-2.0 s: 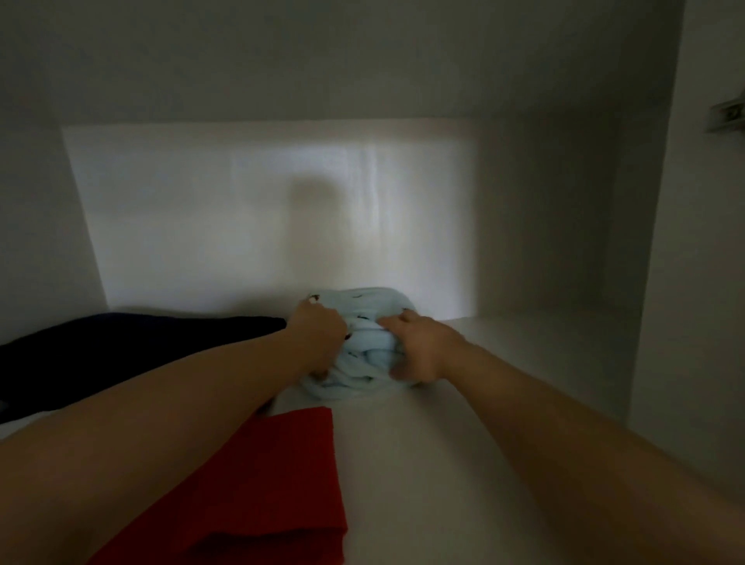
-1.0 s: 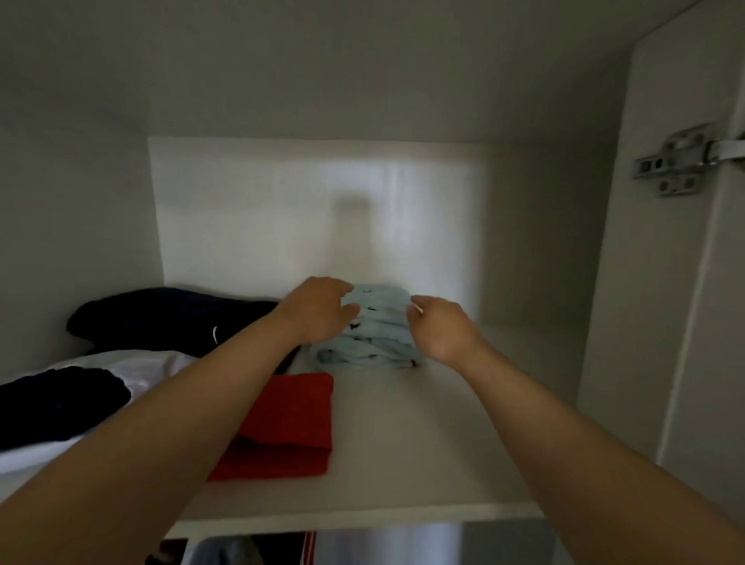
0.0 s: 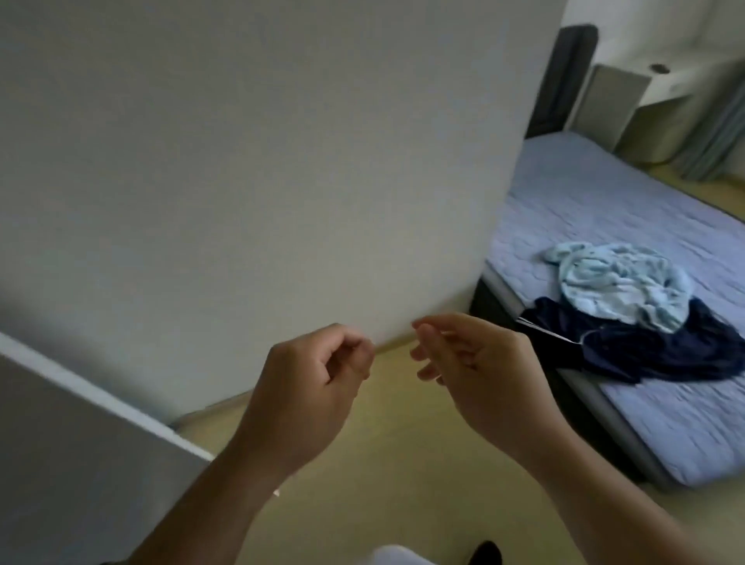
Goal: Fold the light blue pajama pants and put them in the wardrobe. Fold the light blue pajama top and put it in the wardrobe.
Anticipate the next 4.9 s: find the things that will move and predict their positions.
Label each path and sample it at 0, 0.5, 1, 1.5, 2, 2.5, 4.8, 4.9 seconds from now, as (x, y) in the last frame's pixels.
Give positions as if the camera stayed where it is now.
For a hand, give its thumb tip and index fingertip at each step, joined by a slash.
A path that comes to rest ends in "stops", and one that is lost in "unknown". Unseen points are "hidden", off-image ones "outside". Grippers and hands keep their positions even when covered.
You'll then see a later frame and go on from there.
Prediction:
light blue pajama top: (620, 283) (620, 283) (620, 283) (620, 283) (620, 283) (618, 282) (650, 231) (642, 223)
left hand: (373, 344)/(371, 362) (688, 298)/(685, 308) (692, 255)/(693, 259) (652, 244)/(658, 244) (599, 267)/(598, 270) (581, 294)/(586, 294) (676, 138)/(683, 138) (690, 125)/(693, 135)
right hand: (421, 333)/(410, 331) outside/(744, 308) outside/(743, 268) (719, 265)/(707, 277) (641, 274)/(636, 281) (612, 286)/(608, 292) (689, 137)/(688, 131) (686, 162)/(668, 153)

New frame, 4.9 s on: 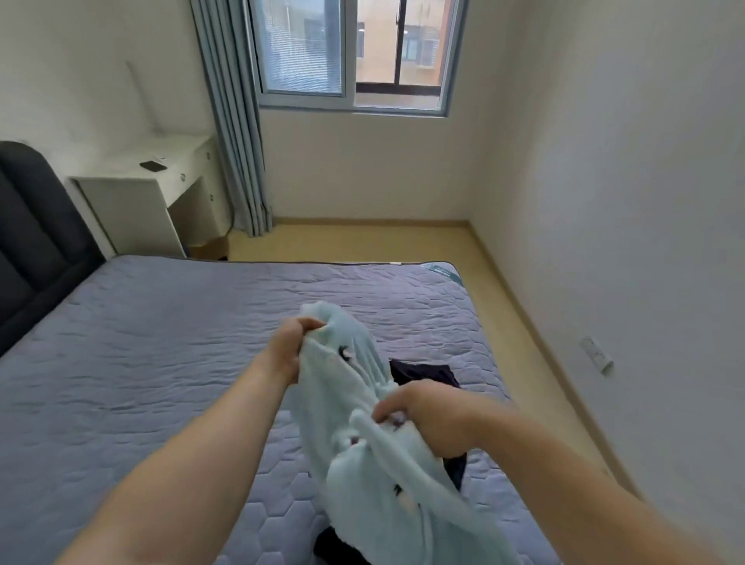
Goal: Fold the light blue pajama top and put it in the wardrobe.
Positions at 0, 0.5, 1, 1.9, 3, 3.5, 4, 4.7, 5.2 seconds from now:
light blue pajama top: (372, 448) (347, 356) (332, 447) (374, 395) (338, 453) (388, 406) (441, 376) (452, 426) (495, 475)
left hand: (326, 332)/(341, 342) (312, 342)/(345, 324) (331, 377)/(342, 386) (348, 269)/(331, 261) (350, 324)/(371, 306) (323, 291)/(339, 319) (385, 383)/(395, 377) (373, 315)/(344, 288) (367, 357)/(334, 365)
right hand: (408, 432)/(364, 421) (394, 354)/(387, 292) (389, 346)/(375, 334) (430, 380)/(416, 363) (364, 412)/(361, 403) (408, 293)/(430, 291) (471, 242)/(510, 241) (589, 318)/(609, 320) (632, 407)/(653, 412)

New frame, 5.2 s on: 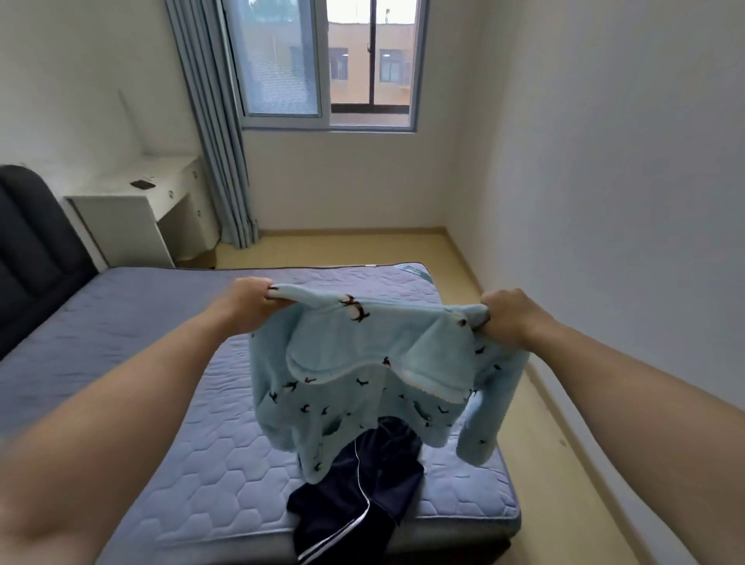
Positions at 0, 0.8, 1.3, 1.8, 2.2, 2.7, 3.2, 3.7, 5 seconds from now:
light blue pajama top: (382, 373) (413, 483) (359, 463) (325, 428) (330, 449) (331, 451) (332, 440) (331, 450) (327, 453)
left hand: (295, 299)/(272, 307) (240, 386)/(269, 372) (256, 419)/(227, 433) (275, 390)/(261, 401) (284, 402)/(273, 405) (310, 398)/(299, 410) (301, 368)/(311, 374) (367, 433)/(368, 430) (334, 429)/(341, 429)
right hand: (481, 324)/(490, 323) (473, 388)/(483, 380) (425, 443)/(455, 433) (379, 385)/(392, 383) (371, 395)/(383, 392) (358, 390)/(374, 400) (369, 364)/(364, 373) (417, 432)/(419, 438) (361, 445)/(360, 455)

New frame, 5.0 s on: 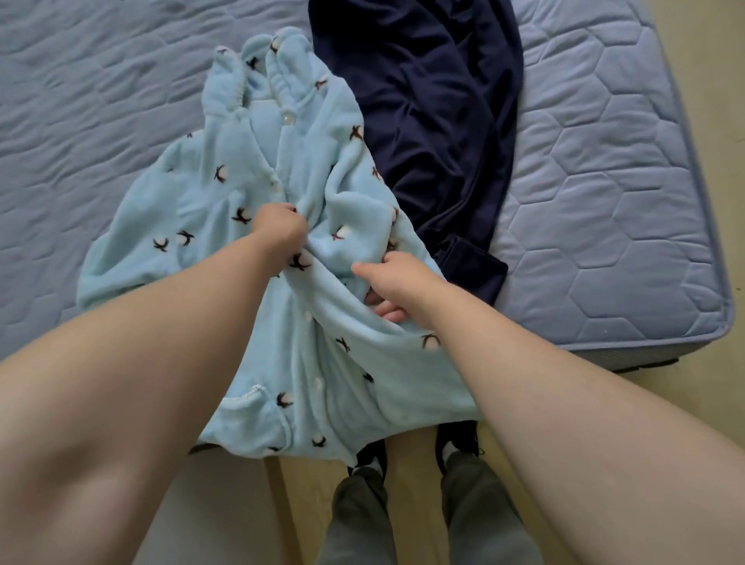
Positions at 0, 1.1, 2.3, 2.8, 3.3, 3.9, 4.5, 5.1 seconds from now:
light blue pajama top: (297, 268) (330, 265) (322, 245) (312, 251) (305, 262) (316, 295) (321, 334) (314, 291)
left hand: (288, 229)/(305, 225) (350, 68)/(353, 81) (295, 268)/(282, 265) (287, 293)/(258, 275) (219, 353)/(224, 345) (217, 429)/(218, 421) (246, 503)/(230, 477) (233, 475)/(210, 480)
right hand: (355, 269)/(358, 286) (428, 177)/(395, 183) (334, 287)/(336, 287) (298, 319)/(308, 319) (306, 338)/(316, 330) (464, 404)/(499, 380) (501, 430)/(520, 437) (428, 465)/(455, 431)

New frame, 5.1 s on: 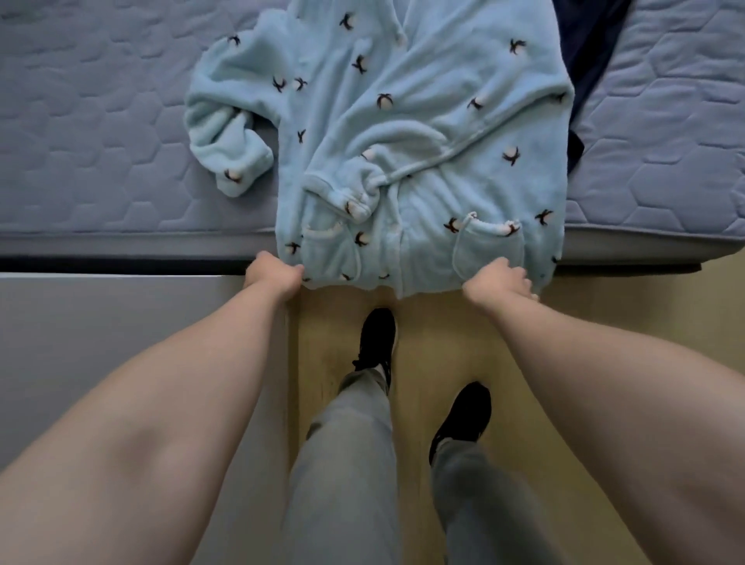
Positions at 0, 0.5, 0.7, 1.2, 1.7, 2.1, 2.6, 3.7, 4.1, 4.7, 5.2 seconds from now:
light blue pajama top: (402, 134) (398, 97) (359, 37) (423, 86) (421, 86) (422, 101) (420, 98) (414, 113) (413, 110) (417, 56) (424, 132)
left hand: (301, 266)/(276, 271) (231, 144)/(223, 150) (267, 54)/(277, 28) (343, 146)/(353, 143) (320, 124)/(302, 94) (320, 124)/(312, 116) (343, 40)/(347, 5) outside/(307, 7) outside outside (285, 153)/(286, 154)
right hand: (473, 287)/(500, 272) (284, 151)/(287, 149) (329, 78)/(316, 92) (487, 153)/(529, 132) (453, 146)/(452, 117) (499, 157)/(539, 169) (547, 109)/(578, 113) outside outside outside (592, 62)/(603, 53)

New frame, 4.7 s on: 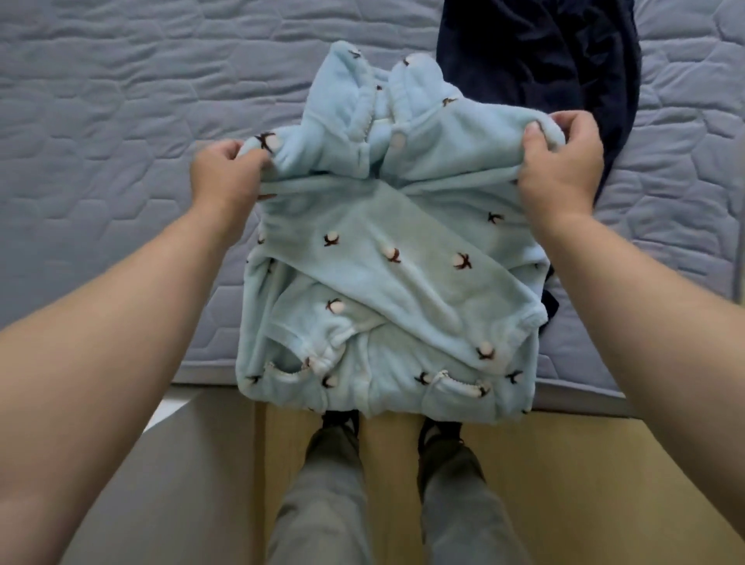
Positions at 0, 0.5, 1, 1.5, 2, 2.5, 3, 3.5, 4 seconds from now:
light blue pajama top: (390, 250) (389, 344) (390, 359) (394, 362) (385, 267) (385, 265) (384, 258) (383, 258) (378, 263)
left hand: (271, 164)/(272, 158) (239, 365)/(242, 353) (291, 412)/(289, 397) (298, 336)/(301, 311) (270, 165)/(262, 142) (378, 271)/(349, 212) (385, 293)/(351, 209) (298, 332)/(314, 297) (333, 386)/(337, 326)
right hand: (537, 123)/(543, 128) (570, 358)/(582, 347) (471, 440)/(477, 423) (498, 342)/(490, 314) (516, 168)/(526, 133) (493, 215)/(502, 242) (435, 232)/(464, 201) (465, 301)/(482, 262) (499, 331)/(507, 323)

